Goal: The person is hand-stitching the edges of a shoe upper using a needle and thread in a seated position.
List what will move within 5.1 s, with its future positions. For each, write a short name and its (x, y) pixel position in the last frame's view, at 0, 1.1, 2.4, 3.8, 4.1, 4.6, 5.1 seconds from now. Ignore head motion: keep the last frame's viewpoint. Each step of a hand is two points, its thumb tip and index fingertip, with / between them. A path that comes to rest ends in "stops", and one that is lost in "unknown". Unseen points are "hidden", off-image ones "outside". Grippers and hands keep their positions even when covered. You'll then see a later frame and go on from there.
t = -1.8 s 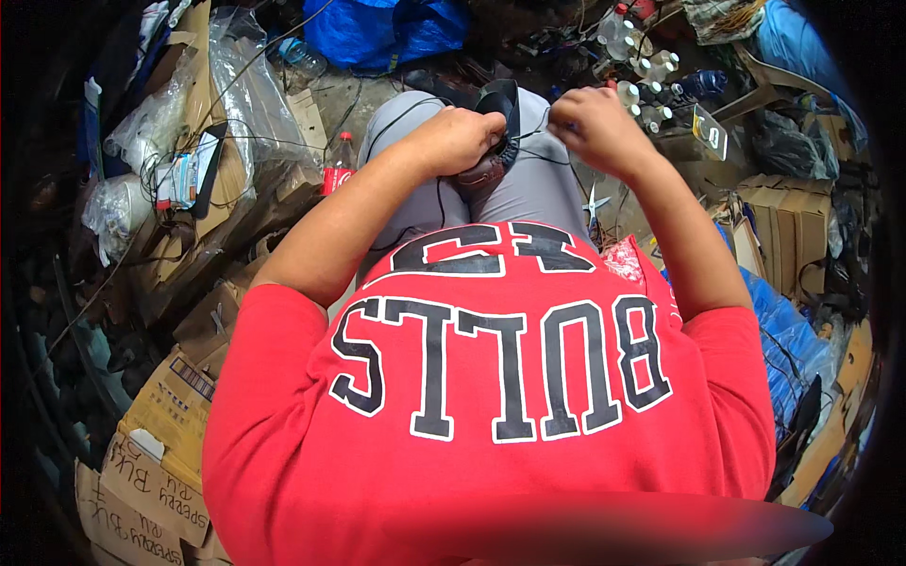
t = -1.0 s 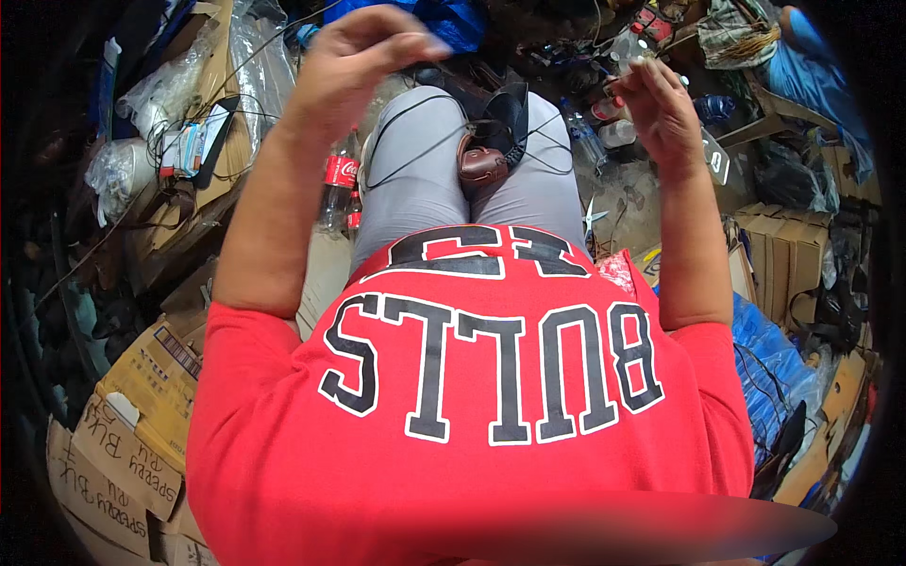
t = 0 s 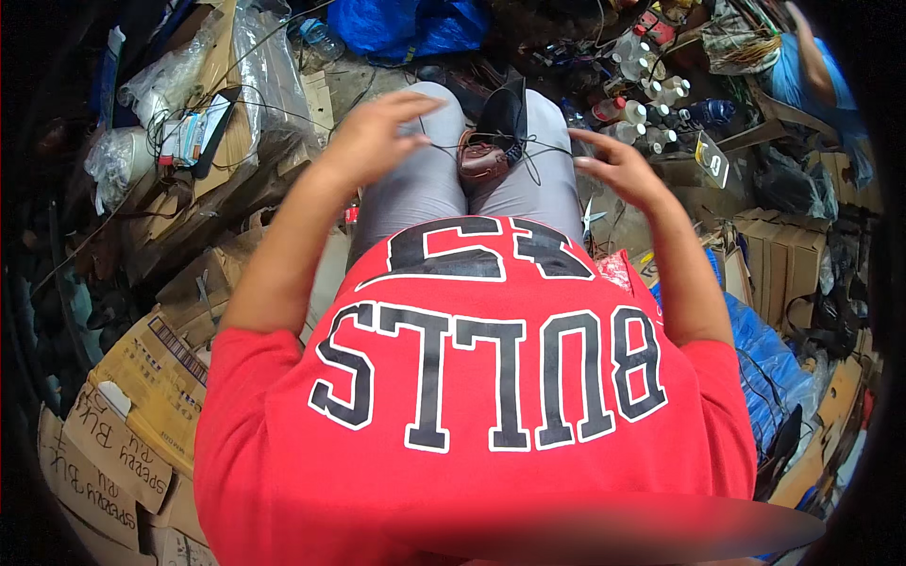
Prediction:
black and brown leather shoe upper: (493, 137) (495, 145) (495, 146) (494, 135) (494, 135) (516, 130) (517, 136)
left hand: (418, 134)/(433, 97) (516, 137)/(512, 111) (509, 129)/(519, 116) (380, 37)/(388, 69) (367, 51)/(371, 82) (506, 174)/(499, 147) (505, 157)/(505, 132)
right hand: (586, 167)/(578, 138) (552, 137)/(545, 129) (536, 146)/(529, 140) (621, 98)/(609, 115) (629, 139)/(618, 156) (533, 114)/(531, 87) (534, 119)/(556, 108)

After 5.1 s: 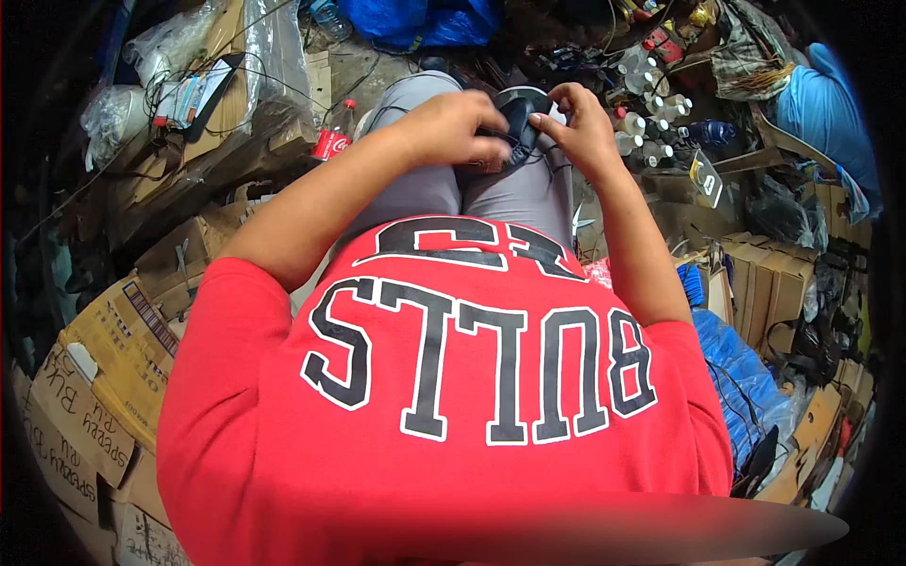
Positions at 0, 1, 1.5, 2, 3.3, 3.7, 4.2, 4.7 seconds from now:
black and brown leather shoe upper: (514, 130) (496, 139) stops
black thread with needles: (549, 158) (544, 152) (534, 150) (531, 150) (532, 152) (533, 154) (536, 152) (528, 147)
left hand: (499, 150)/(501, 126) (525, 130)/(532, 110) (507, 129)/(531, 125) (507, 129)/(536, 127) (518, 131)/(536, 126) (519, 132)/(535, 127) (512, 136)/(536, 124) (505, 117)/(529, 100)
right hand: (532, 116)/(555, 108) (553, 164)/(555, 160) (551, 164)/(544, 154) (545, 166)/(541, 153) (542, 165)/(536, 148) (535, 165)/(533, 149) (544, 158)/(533, 147) (534, 155)/(531, 142)

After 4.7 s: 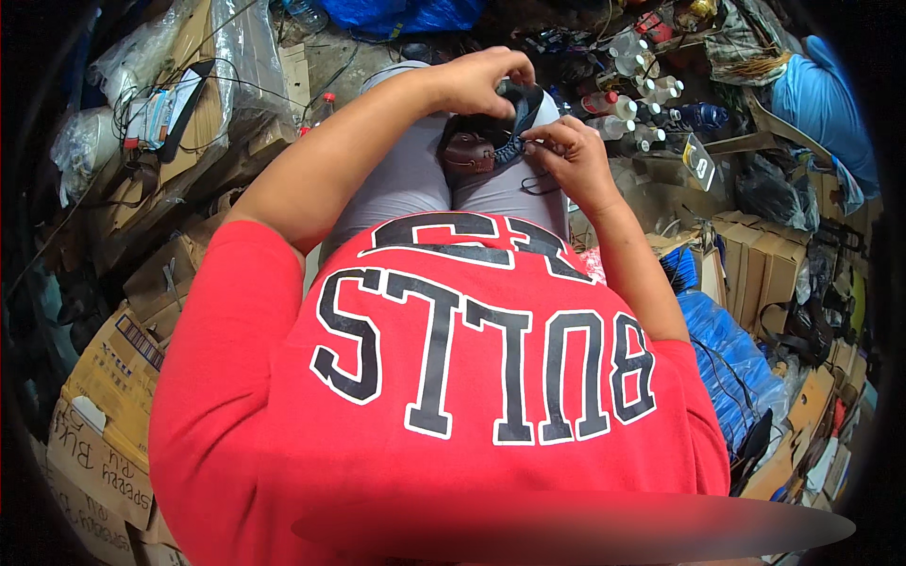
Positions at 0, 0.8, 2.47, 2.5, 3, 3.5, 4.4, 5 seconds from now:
black and brown leather shoe upper: (490, 136) (503, 135) (501, 139) (505, 137) (506, 136) (509, 135) (530, 134) (508, 139)
black thread with needles: (527, 144) (519, 138) (517, 138) (519, 137) (521, 137) (524, 141) (553, 145) (544, 146)
left hand: (501, 111)/(525, 92) (486, 128)/(501, 124) (495, 132)/(506, 127) (494, 135)/(505, 129) (493, 136)/(495, 125) (486, 128)/(485, 123) (499, 133)/(500, 131) (386, 108)/(400, 102)
right hand: (532, 151)/(528, 137) (541, 161)/(527, 141) (541, 154)/(522, 138) (541, 156)/(523, 140) (527, 148)/(521, 132) (541, 143)/(545, 147) (597, 125)/(603, 118) (594, 164)/(592, 159)

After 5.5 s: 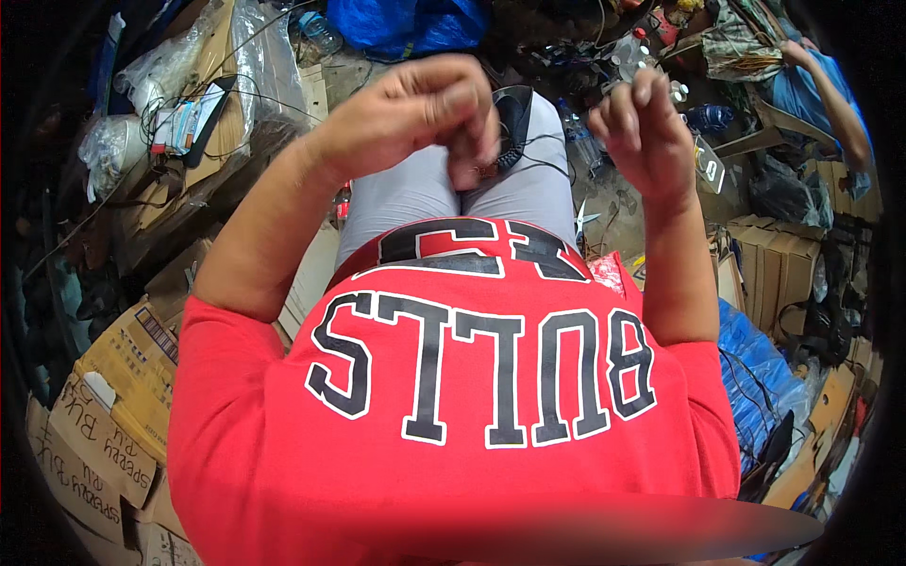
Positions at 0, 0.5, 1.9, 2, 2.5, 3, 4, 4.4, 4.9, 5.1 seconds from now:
black and brown leather shoe upper: (508, 133) (508, 133) (508, 133) (508, 133) (491, 144) (490, 146) (503, 144) (491, 141) stops
black thread with needles: (545, 146) (541, 146) (540, 159) (543, 157) (532, 144) (526, 148) (533, 154) (541, 147) (545, 157) (543, 161)
left hand: (466, 103)/(465, 129) (105, 84)/(97, 88) (369, 79)/(375, 49) (476, 116)/(489, 83) (516, 142)/(512, 122) (510, 142)/(518, 135) (494, 143)/(498, 130) (426, 68)/(428, 72) (407, 55)/(409, 75) (346, 91)/(347, 75)
right hand: (663, 92)/(652, 102) (733, 280)/(739, 279) (626, 169)/(619, 155) (589, 154)/(584, 140) (540, 148)/(537, 140) (536, 160)/(531, 150) (538, 161)/(542, 155) (656, 104)/(627, 95) (590, 181)/(583, 182) (640, 209)/(644, 178)

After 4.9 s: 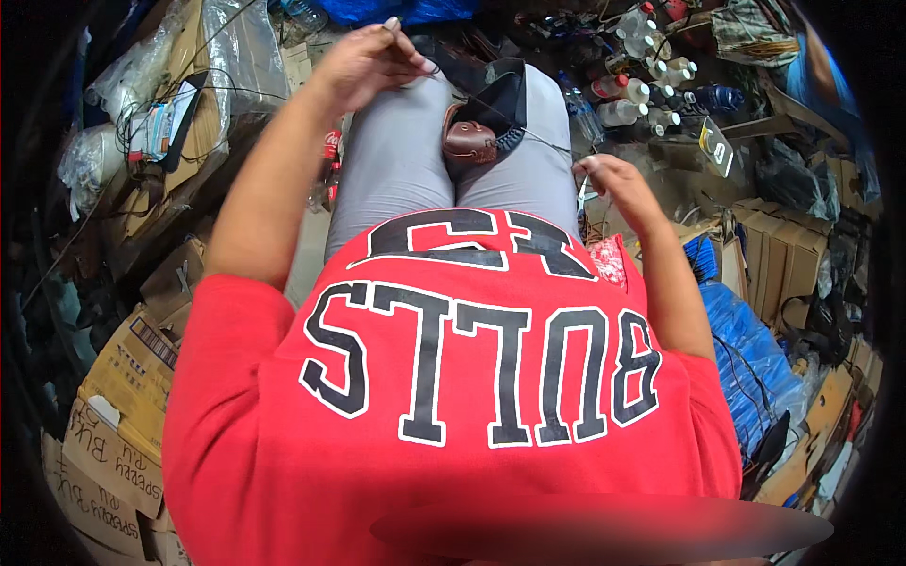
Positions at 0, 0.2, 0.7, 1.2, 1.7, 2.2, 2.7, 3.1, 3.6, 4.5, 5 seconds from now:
black thread with needles: (545, 141) (543, 144) (545, 151) (545, 151) (545, 151) (545, 151) (531, 146) (537, 146) (520, 133) stops
left hand: (391, 33)/(394, 54) (327, 75)/(328, 58) (482, 101)/(482, 87) (477, 116)/(487, 105) (493, 146)/(485, 112) (488, 141)/(479, 113) (531, 113)/(526, 80) (516, 112)/(519, 90) (496, 116)/(519, 105) (505, 121)/(524, 106) (494, 103)/(517, 90)
right hand: (594, 165)/(586, 166) (645, 194)/(651, 161) (520, 108)/(539, 89) (518, 107)/(528, 95) (517, 103)/(536, 108) (515, 98)/(535, 95) (533, 151)/(553, 163) (557, 144)/(553, 138) (546, 143)/(534, 132) (542, 139)/(529, 128) (533, 136)/(525, 124)

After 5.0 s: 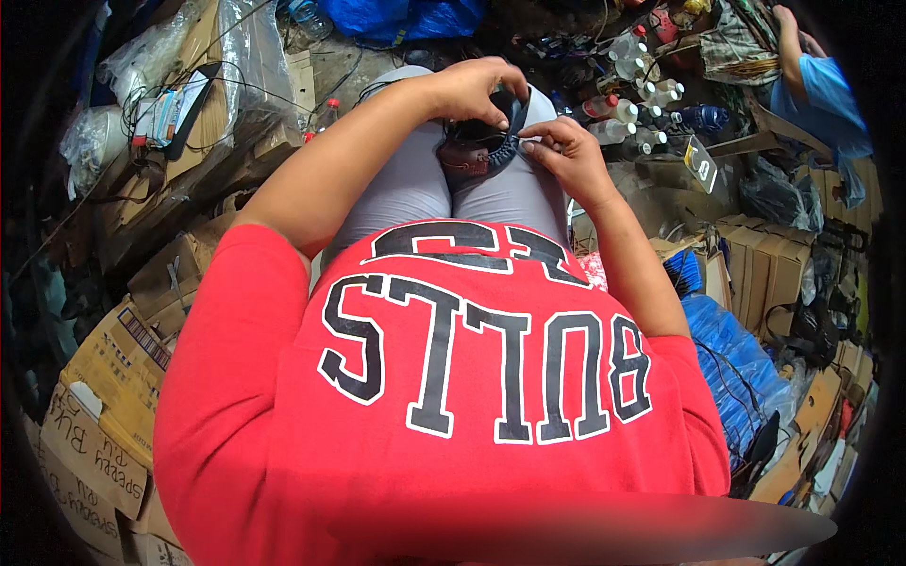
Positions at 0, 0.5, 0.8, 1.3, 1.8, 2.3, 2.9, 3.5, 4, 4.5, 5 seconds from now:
left hand: (495, 116)/(518, 104) (450, 137)/(468, 131) (470, 127)/(488, 122) (462, 139)/(472, 131) (471, 128)/(488, 126) (472, 128)/(491, 127) (475, 128)/(490, 127) (484, 127)/(495, 129) (477, 142)/(487, 136) (481, 136)/(490, 126) (471, 133)/(491, 128)
right hand: (531, 149)/(524, 137) (528, 167)/(515, 144) (539, 149)/(523, 136) (533, 171)/(519, 145) (542, 147)/(522, 137) (549, 151)/(522, 137) (539, 150)/(521, 137) (537, 149)/(521, 137) stops

